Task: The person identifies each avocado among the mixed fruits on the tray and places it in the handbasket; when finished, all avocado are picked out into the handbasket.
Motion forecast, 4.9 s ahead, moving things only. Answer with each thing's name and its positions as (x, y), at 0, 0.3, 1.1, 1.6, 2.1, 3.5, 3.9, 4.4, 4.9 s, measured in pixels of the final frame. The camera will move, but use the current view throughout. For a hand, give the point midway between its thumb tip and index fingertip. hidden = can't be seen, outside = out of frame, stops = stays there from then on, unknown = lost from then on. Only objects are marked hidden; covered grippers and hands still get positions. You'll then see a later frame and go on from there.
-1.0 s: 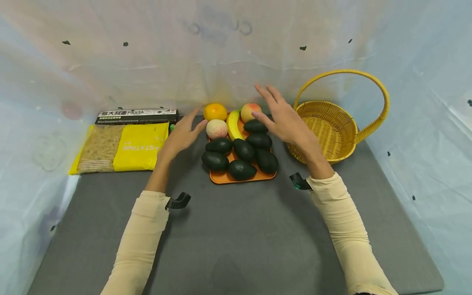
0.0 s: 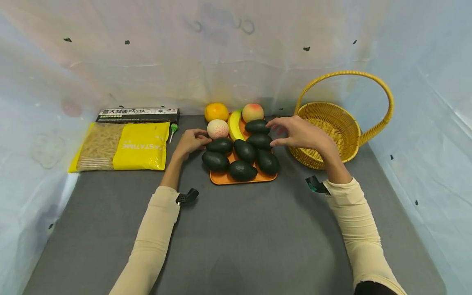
dark green avocado: (268, 162) (268, 162) (267, 162) (267, 161) (281, 136) (313, 124) (310, 126) (309, 124) (307, 123)
right hand: (266, 138) (265, 143) (258, 161) (261, 164) (274, 139) (307, 118) (308, 123) stops

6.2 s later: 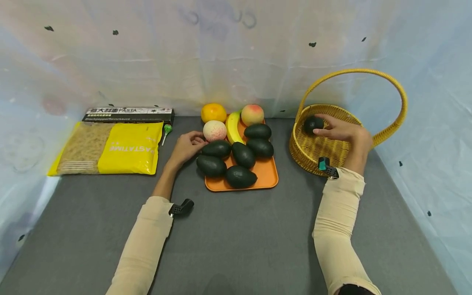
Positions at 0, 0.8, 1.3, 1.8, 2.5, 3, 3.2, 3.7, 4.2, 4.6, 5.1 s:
dark green avocado: (260, 148) (260, 148) (260, 148) (260, 148) (260, 147) (259, 148) (261, 149) (262, 141) (278, 132) (310, 122) (338, 116)
right hand: (311, 123) (308, 116) (280, 124) (255, 134) (249, 145) (247, 148) (250, 149) (255, 144) (269, 134) (300, 123) (329, 112)

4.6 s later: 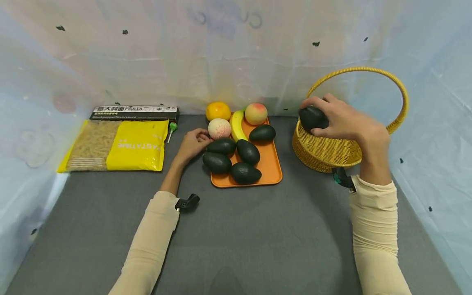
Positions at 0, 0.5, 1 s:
dark green avocado: (313, 120) (341, 114) (344, 114)
right hand: (304, 120) (332, 110) (335, 106)

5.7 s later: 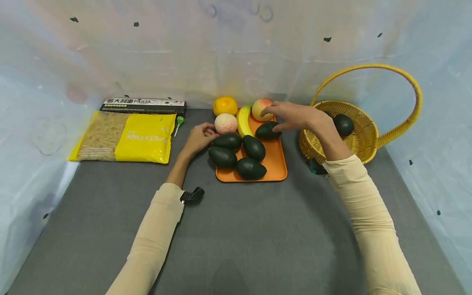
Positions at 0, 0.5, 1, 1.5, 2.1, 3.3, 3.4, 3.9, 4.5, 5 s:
dark green avocado: (268, 131) (268, 131) (268, 132) (268, 133) (272, 121) (286, 102) (286, 102) (300, 100) (332, 101) (325, 119)
right hand: (264, 124) (265, 129) (264, 130) (267, 130) (268, 122) (283, 104) (283, 104) (295, 101) (325, 101) (322, 117)

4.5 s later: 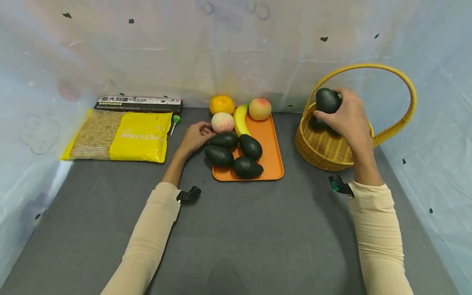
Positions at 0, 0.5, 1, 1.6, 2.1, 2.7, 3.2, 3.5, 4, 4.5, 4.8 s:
dark green avocado: (328, 101) (322, 118) (312, 128) stops
right hand: (322, 100) (318, 116) (308, 130) (312, 127) (312, 129) (306, 118) (287, 122) (278, 128) (261, 135) (253, 139) (250, 141)

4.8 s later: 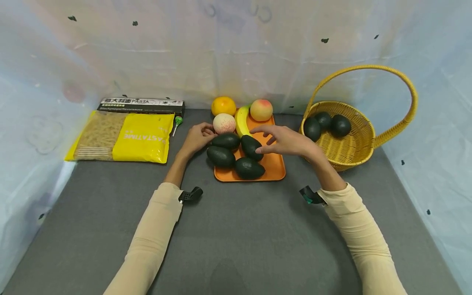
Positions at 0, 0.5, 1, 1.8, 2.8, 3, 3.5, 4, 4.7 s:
dark green avocado: (251, 147) (251, 147) (252, 147) (254, 146) (271, 133) (272, 130) (275, 128) (291, 124) (346, 114)
right hand: (251, 142) (248, 144) (245, 143) (247, 143) (266, 128) (267, 125) (272, 123) (289, 118) (340, 108)

